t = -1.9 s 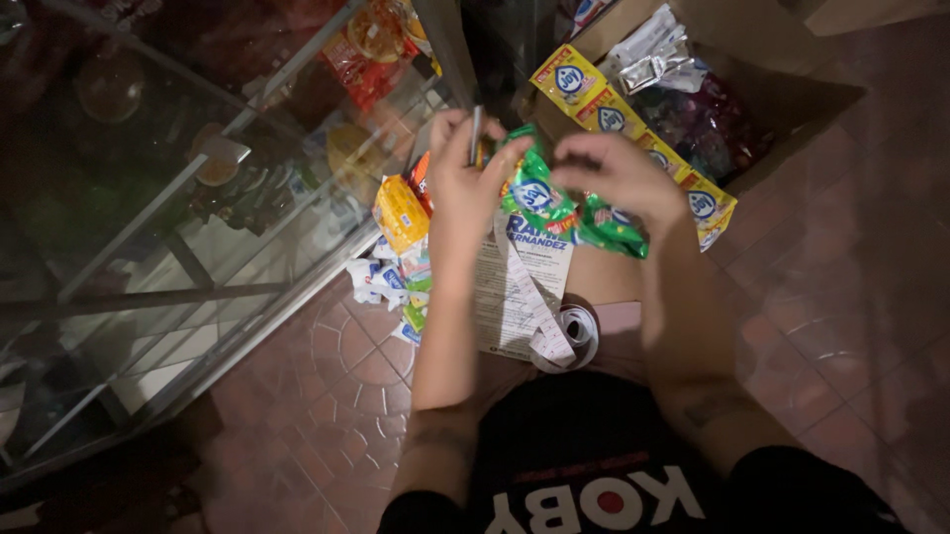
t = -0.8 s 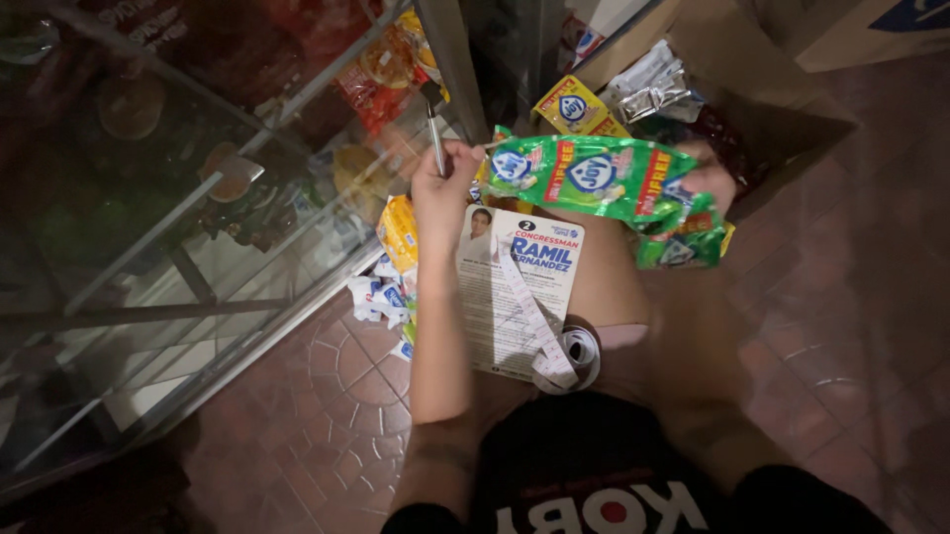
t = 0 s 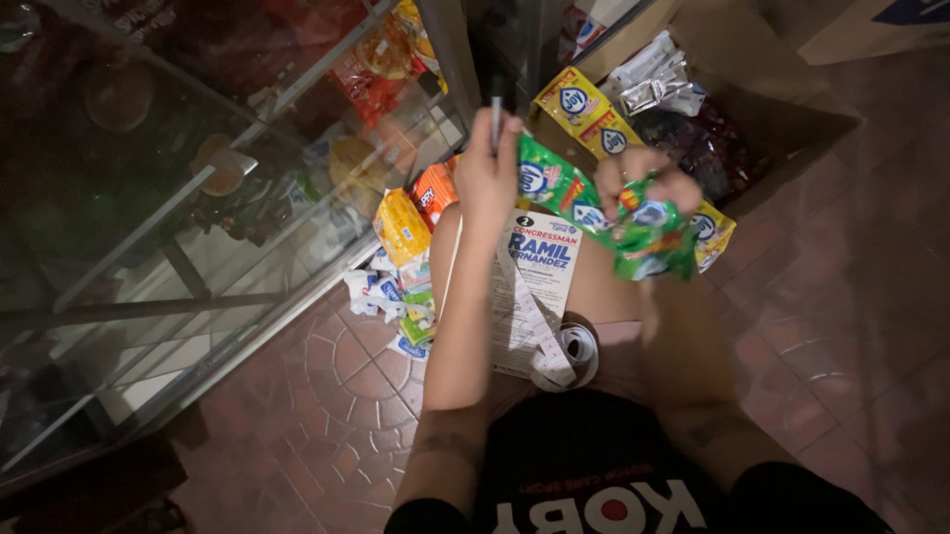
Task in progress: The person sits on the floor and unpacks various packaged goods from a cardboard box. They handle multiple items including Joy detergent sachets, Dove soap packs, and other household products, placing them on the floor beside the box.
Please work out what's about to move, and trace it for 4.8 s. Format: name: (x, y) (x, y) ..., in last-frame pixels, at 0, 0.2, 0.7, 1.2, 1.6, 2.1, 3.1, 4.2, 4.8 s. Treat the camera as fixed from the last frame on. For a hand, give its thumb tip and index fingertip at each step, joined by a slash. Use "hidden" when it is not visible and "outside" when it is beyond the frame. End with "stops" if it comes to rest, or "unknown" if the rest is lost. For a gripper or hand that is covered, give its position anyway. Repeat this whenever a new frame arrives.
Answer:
green Joy sachet strip with red FREE bands: (612, 211) (576, 220) (616, 195) (583, 223) (656, 216) (705, 189) (705, 168) (677, 175) (616, 174)
pen: (494, 122) (471, 128) (458, 126) (470, 119) (417, 107) (522, 125) (543, 105) (514, 142) hidden
left hand: (513, 127)/(506, 127) (496, 120)/(499, 126) (482, 118)/(484, 122) (516, 134)/(498, 135) (435, 112)/(430, 106) (537, 139)/(538, 123) (545, 119)/(548, 98) (512, 144)/(515, 127) (560, 107)/(571, 106)
right hand: (655, 189)/(650, 196) (573, 191)/(578, 169) (627, 159)/(628, 156) (589, 217)/(573, 201) (693, 191)/(677, 182) (754, 150)/(756, 132) (767, 121)/(730, 120) (731, 120)/(699, 136) (686, 131)/(650, 108)

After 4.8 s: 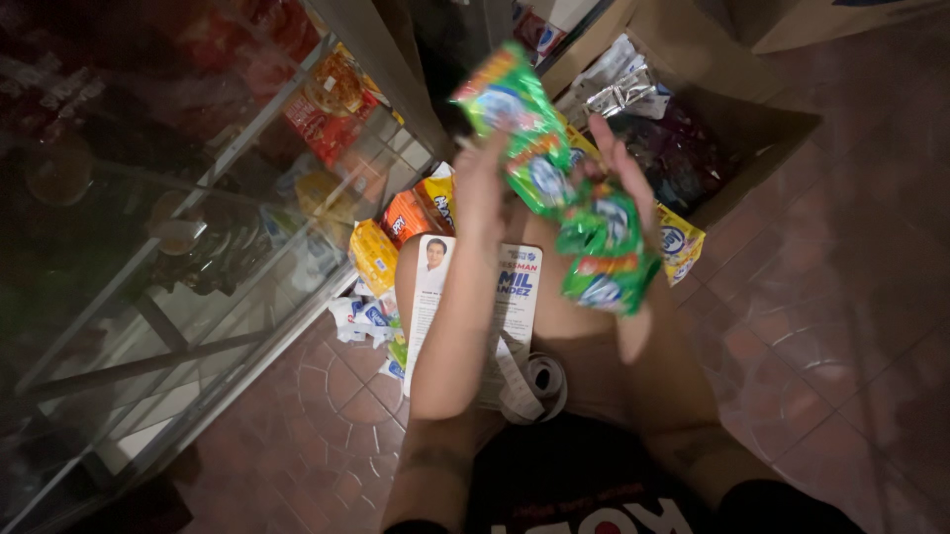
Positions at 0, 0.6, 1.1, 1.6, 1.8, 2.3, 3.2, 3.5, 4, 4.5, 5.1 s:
green Joy sachet strip with red FREE bands: (567, 190) (571, 158) (599, 153) (564, 152) (572, 160) (589, 189) (580, 178) (586, 175) (583, 168) (589, 182) (584, 213)
plain green Joy sachet strip: hidden hidden hidden hidden hidden hidden hidden hidden hidden (665, 99) (603, 101)
pen: hidden hidden hidden hidden hidden hidden (590, 182) (597, 177) (596, 175) (594, 177) (578, 144)
silver foil sachet bundle: (616, 82) (616, 82) (616, 82) (616, 82) (616, 82) (616, 82) (616, 82) (610, 93) (564, 116) hidden hidden
left hand: (503, 130)/(516, 126) (394, 68)/(419, 67) (440, 31)/(461, 30) (467, 72)/(474, 78) (467, 79)/(467, 87) (570, 146)/(566, 132) (575, 198)/(584, 185) (581, 196)/(593, 182) (583, 194)/(594, 175) (605, 187)/(602, 175) (644, 132)/(643, 126)
right hand: (625, 144)/(590, 123) (725, 208)/(692, 148) (783, 257)/(796, 238) (725, 215)/(737, 206) (650, 212)/(663, 202) (623, 248)/(637, 235) (589, 170)/(612, 170) (624, 109)/(630, 105) (616, 137)/(631, 133) (721, 82)/(717, 75) (627, 89)/(638, 76)

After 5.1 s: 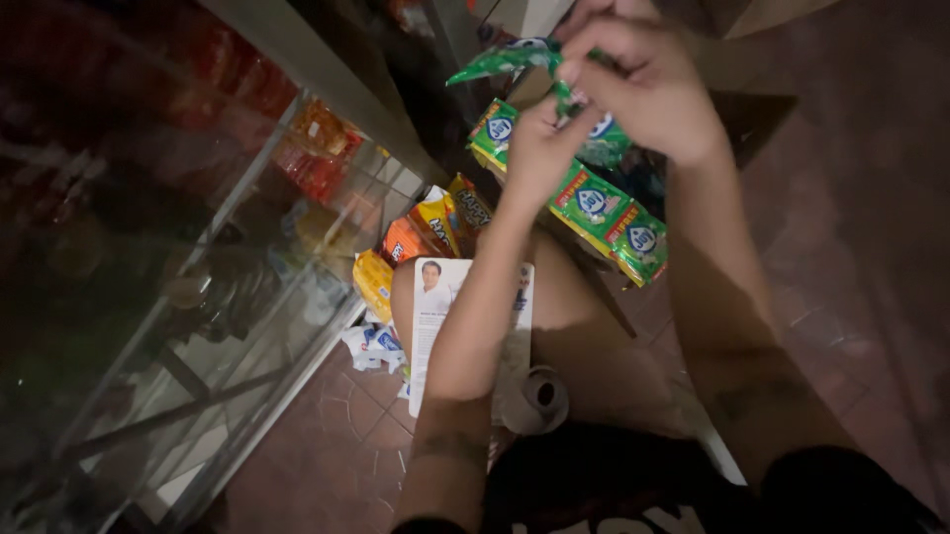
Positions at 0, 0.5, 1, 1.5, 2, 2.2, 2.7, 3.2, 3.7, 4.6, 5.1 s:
plain green Joy sachet strip: (557, 86) (608, 90) (779, 66) (651, 147) (570, 159) (566, 171) (562, 173) (559, 170) stops
pen: (547, 132) (522, 100) hidden hidden hidden hidden hidden (563, 169) stops
blue sachet bundle: (609, 78) (609, 78) (609, 78) (609, 78) (609, 78) (609, 78) (609, 78) (601, 88) (628, 81) (669, 62) (669, 62)
left hand: (603, 109)/(603, 105) (550, 103)/(542, 89) (585, 67)/(584, 48) (529, 74)/(523, 58) (468, 129)/(454, 122) (467, 128)/(450, 110) (548, 183)/(570, 169) (548, 176)/(570, 162) (550, 178)/(570, 159) (549, 182)/(570, 158) (547, 174)/(571, 154)
right hand: (571, 69)/(579, 55) (666, 42)/(670, 53) outside (737, 225)/(747, 206) (622, 232)/(631, 222) (599, 227)/(614, 193) (608, 96)/(606, 99) (609, 101)/(613, 103) (638, 74)/(645, 71) (591, 122)/(610, 106) (602, 133)/(589, 127)

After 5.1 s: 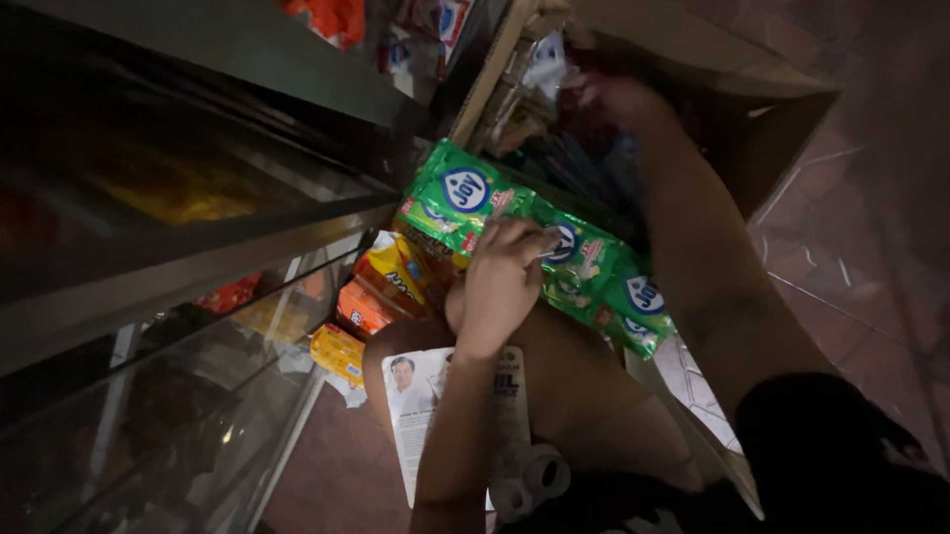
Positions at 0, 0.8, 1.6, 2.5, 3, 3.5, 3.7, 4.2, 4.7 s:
plain green Joy sachet strip: (549, 240) (551, 242) (554, 246) (556, 252) (556, 348) stops
pen: (546, 245) (548, 244) (549, 245) hidden hidden hidden (381, 456) (364, 437) (347, 417)
white and gold Dove sachet strip: hidden (569, 80) (569, 80) (584, 87) (577, 321) (420, 362) (416, 372) (416, 382) (390, 355)
maroon sachet bundle: hidden hidden (671, 120) hidden hidden hidden hidden hidden (626, 167)
left hand: (529, 259)/(555, 238) (532, 252)/(557, 237) (534, 255)/(556, 241) (535, 252)/(551, 247) (555, 326)/(547, 285) (401, 430)/(404, 388) (407, 436)/(406, 402) (430, 478)/(337, 425) (390, 399)/(370, 378)
right hand: (579, 103)/(561, 91) (594, 78)/(603, 63) (601, 123)/(612, 98) (597, 52)/(597, 35) (547, 303)/(519, 278) (475, 388)/(467, 374) (454, 411)/(454, 416) (430, 389)/(428, 364) (374, 381)/(351, 354)

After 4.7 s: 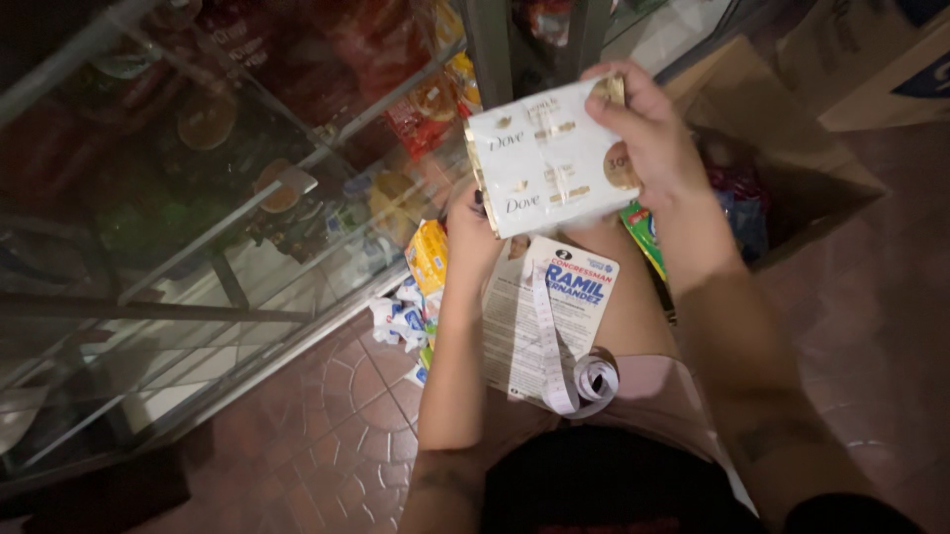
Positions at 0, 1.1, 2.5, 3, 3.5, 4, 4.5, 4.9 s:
pen: (478, 199) hidden hidden (427, 255) (482, 254) (548, 253) (558, 229) (566, 208)
white and gold Dove sachet strip: (552, 157) (572, 219) (653, 251) (626, 290) (619, 295) (619, 296) (615, 288) (620, 284)
campaign flyer: (546, 319) (546, 319) (517, 309) (497, 310) (512, 314) (511, 320) (515, 306) (507, 314)
left hand: (523, 198)/(517, 176) (471, 159)/(486, 150) (480, 250)/(478, 246) (452, 265)/(449, 260) (501, 238)/(487, 217) (538, 264)/(538, 258) (501, 238)/(495, 234) (519, 237)/(518, 226)
right hand: (593, 102)/(591, 79) (637, 283)/(616, 230) (684, 251)/(698, 199) (650, 296)/(651, 239) (624, 280)/(632, 225) (607, 271)/(630, 212) (628, 230)/(638, 221) (646, 236)/(660, 220)

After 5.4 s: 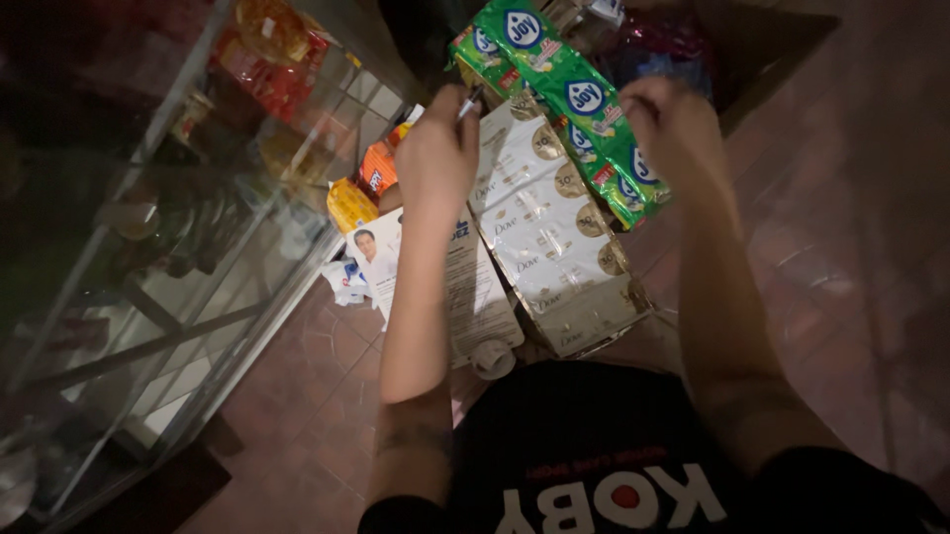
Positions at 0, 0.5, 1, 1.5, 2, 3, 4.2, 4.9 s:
plain green Joy sachet strip: (585, 98) (585, 98) (579, 77) (595, 56) (589, 57) (584, 118) stops
pen: (468, 104) (478, 111) hidden hidden hidden hidden (367, 201) hidden
blue and white Dove ceramide sachets: outside outside outside hidden hidden outside (438, 151) (435, 170)
maroon sachet bundle: (663, 33) (663, 33) (663, 33) outside (601, 5) hidden (554, 107) (554, 107)
left hand: (472, 108)/(464, 95) (481, 114)/(478, 93) (558, 36)/(590, 1) (556, 24)/outside (550, 28)/outside (560, 32)/outside (424, 181)/(419, 157) (355, 262)/(438, 160)
right hand: (626, 104)/(627, 94) (569, 159)/(576, 150) (637, 15)/outside (608, 35)/(605, 23) (664, 10)/(668, 11) outside (482, 219)/(469, 180) (465, 254)/(459, 208)

